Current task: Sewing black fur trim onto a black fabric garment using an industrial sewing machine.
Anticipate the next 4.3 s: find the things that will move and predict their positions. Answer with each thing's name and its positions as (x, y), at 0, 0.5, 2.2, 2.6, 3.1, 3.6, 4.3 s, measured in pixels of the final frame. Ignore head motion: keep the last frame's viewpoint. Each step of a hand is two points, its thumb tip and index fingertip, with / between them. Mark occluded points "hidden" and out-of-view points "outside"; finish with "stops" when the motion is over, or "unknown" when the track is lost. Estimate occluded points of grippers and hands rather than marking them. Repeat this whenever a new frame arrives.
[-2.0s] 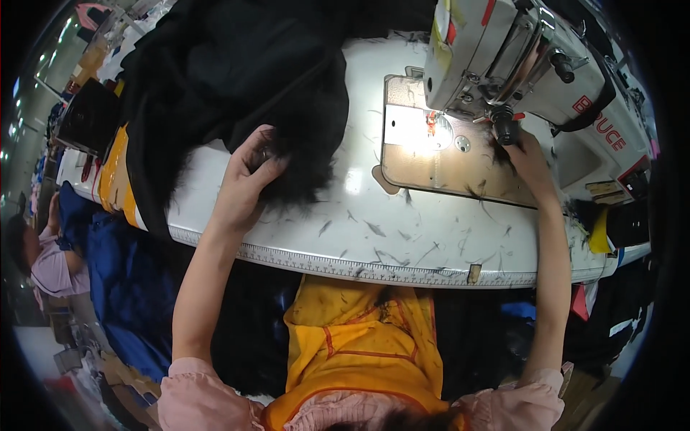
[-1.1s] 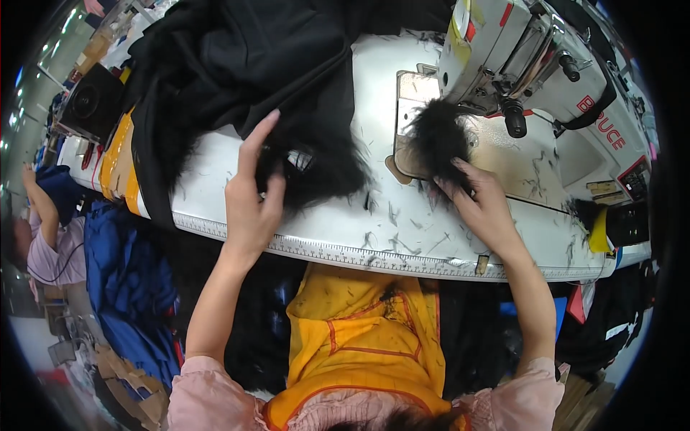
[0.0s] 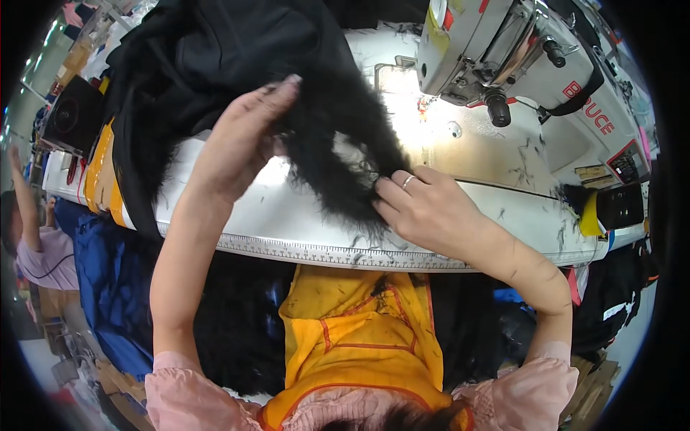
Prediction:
black fabric garment: (226, 65) (225, 70) (277, 33) (275, 36) (274, 36) (271, 38) (265, 38)
black fur trim piece: (345, 151) (375, 141) (411, 145) (409, 145) (409, 145) (411, 144) (414, 140)
left hand: (301, 89)/(319, 96) (363, 172)/(361, 138) (381, 148)/(401, 135) (379, 150)/(401, 136) (377, 155)/(401, 137) (379, 142)/(404, 128) (383, 139)/(407, 119)
right hand: (396, 212)/(397, 204) (392, 178)/(394, 161) (444, 166)/(423, 147) (443, 165)/(421, 145) (444, 164)/(421, 146) (448, 158)/(432, 148) (453, 162)/(457, 159)

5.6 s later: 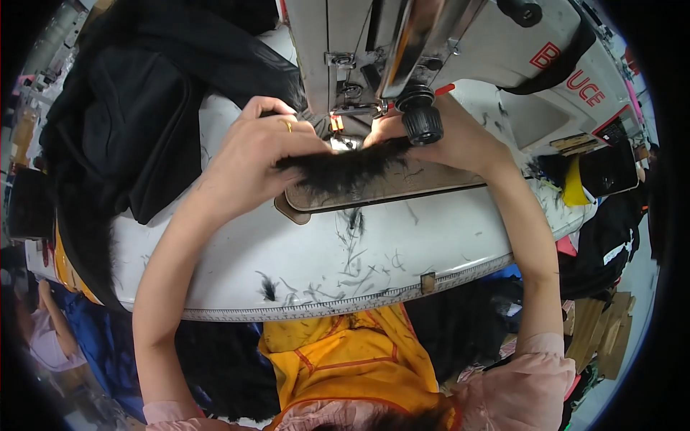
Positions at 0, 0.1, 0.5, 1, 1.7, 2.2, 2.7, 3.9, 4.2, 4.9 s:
black fur trim piece: (340, 167) (349, 173) (336, 161) (340, 162) (343, 152) (346, 166) (337, 168) (343, 172) (332, 167) (334, 156)
left hand: (294, 169)/(322, 155) (308, 175)/(328, 161) (299, 160)/(325, 144) (296, 160)/(323, 145) (296, 163)/(317, 145) (312, 161)/(334, 150) (295, 171)/(314, 159) (311, 170)/(325, 165) (293, 169)/(295, 164) (294, 154)/(313, 142)
right hand: (396, 163)/(369, 138) (399, 166)/(366, 148) (388, 156)/(393, 149) (393, 150)/(398, 149) (387, 154)/(396, 151) (373, 173)/(369, 151) (383, 170)/(372, 148) (397, 157)/(374, 139) (377, 166)/(361, 153) (378, 147)/(371, 133)

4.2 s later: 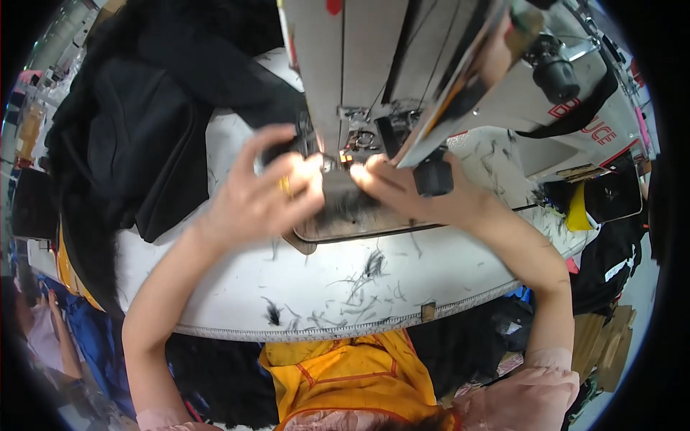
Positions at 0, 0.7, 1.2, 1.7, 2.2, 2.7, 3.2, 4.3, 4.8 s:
black fur trim piece: (340, 194) (343, 181) (346, 181) (356, 203) (351, 213) (340, 187) (346, 194) (346, 178) (351, 191)
left hand: (301, 194)/(303, 191) (302, 178)/(321, 167) (296, 178)/(324, 168) (318, 204)/(339, 188) (316, 222)/(333, 204) (297, 181)/(303, 180) (298, 196)/(329, 181) (304, 188)/(331, 166) (304, 204)/(320, 182)
right hand: (384, 193)/(370, 180) (386, 173)/(379, 158) (394, 183)/(399, 176) (377, 204)/(357, 179) (389, 201)/(382, 175) (386, 188)/(372, 179) (388, 191)/(372, 181) (389, 180)/(374, 163) (395, 183)/(406, 166)

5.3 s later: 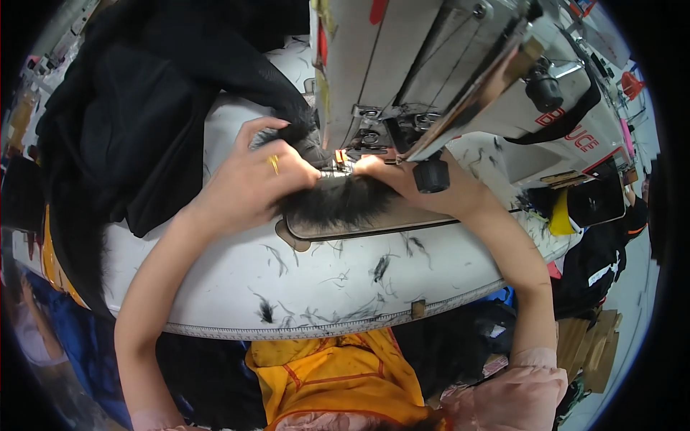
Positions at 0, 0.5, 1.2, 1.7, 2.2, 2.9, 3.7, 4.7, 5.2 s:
black fabric garment: (140, 108) (140, 109) (136, 107) (135, 111) (131, 116) (138, 101) (139, 99) (103, 144) (117, 121)
black fur trim piece: (340, 196) (348, 209) (333, 177) (335, 183) (346, 201) (336, 187) (329, 184) (260, 86) (260, 86)
left hand: (290, 195)/(301, 184) (298, 200)/(312, 188) (295, 169)/(304, 164) (290, 171)/(300, 167) (313, 194)/(328, 184) (300, 186)/(319, 172) (301, 182)/(324, 171) (112, 197)/(71, 171) (128, 244)/(119, 210)
right hand: (379, 193)/(376, 176) (389, 173)/(380, 163) (390, 179)/(394, 176) (386, 170)/(360, 161) (374, 196)/(359, 179) (378, 183)/(363, 171) (378, 178)/(359, 169) (418, 155)/(403, 149) (390, 185)/(380, 175)

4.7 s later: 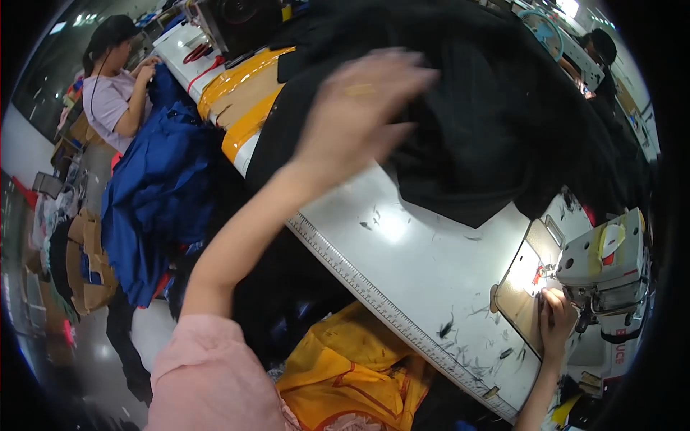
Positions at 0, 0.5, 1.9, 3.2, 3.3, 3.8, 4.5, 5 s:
black fabric garment: (453, 108) (520, 142) (479, 154) (507, 137) stops
black fur trim piece: hidden hidden hidden (523, 301) (516, 300) (517, 293) (517, 288) (516, 281)
left hand: (398, 134)/(413, 83) (431, 197)/(460, 176) (506, 274)/(512, 278) (493, 285)/(523, 285) (487, 265)/(519, 273) (515, 267)/(526, 266) (506, 280)/(520, 282) (514, 268)/(525, 268)
right hand: (549, 304)/(547, 294) (525, 308)/(528, 298) (603, 246)/(608, 235) (527, 332)/(529, 305) (518, 335)/(520, 314) (518, 302)/(522, 291) (518, 298)/(528, 286) (521, 288)/(528, 282)

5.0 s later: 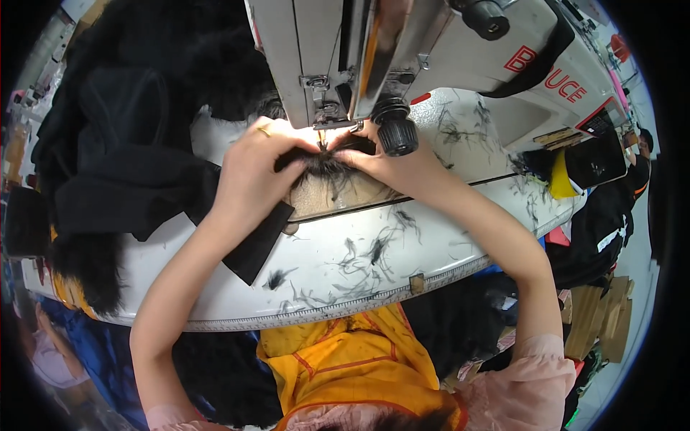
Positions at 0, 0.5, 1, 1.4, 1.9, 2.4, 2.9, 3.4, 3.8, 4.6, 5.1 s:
black fabric garment: (129, 129) (129, 129) (129, 129) (121, 156) (120, 154) (115, 158) (83, 204) (75, 206) (74, 205) (119, 126) (119, 129)
black fur trim piece: (321, 162) (323, 148) (321, 129) (337, 149) (359, 176) (233, 243) (266, 286) (270, 316) (245, 266) (300, 193) (324, 163)
left hand: (299, 160)/(307, 146) (299, 151)/(303, 138) (301, 134)/(292, 118) (268, 247)/(267, 240) (254, 234)/(263, 238) (232, 238)/(230, 223) (268, 321)/(267, 284) (258, 298)/(239, 294) (254, 297)/(245, 268) (281, 128)/(286, 118) (291, 179)/(310, 148)
right hand: (341, 157)/(347, 141) (342, 144)/(349, 127) (338, 125)/(354, 128) (397, 107)/(409, 95) (369, 213)/(369, 199) (280, 278)/(271, 270) (293, 304)/(277, 299) (307, 317)/(289, 301) (300, 276)/(279, 270) (370, 108)/(371, 101) (373, 165)/(344, 153)

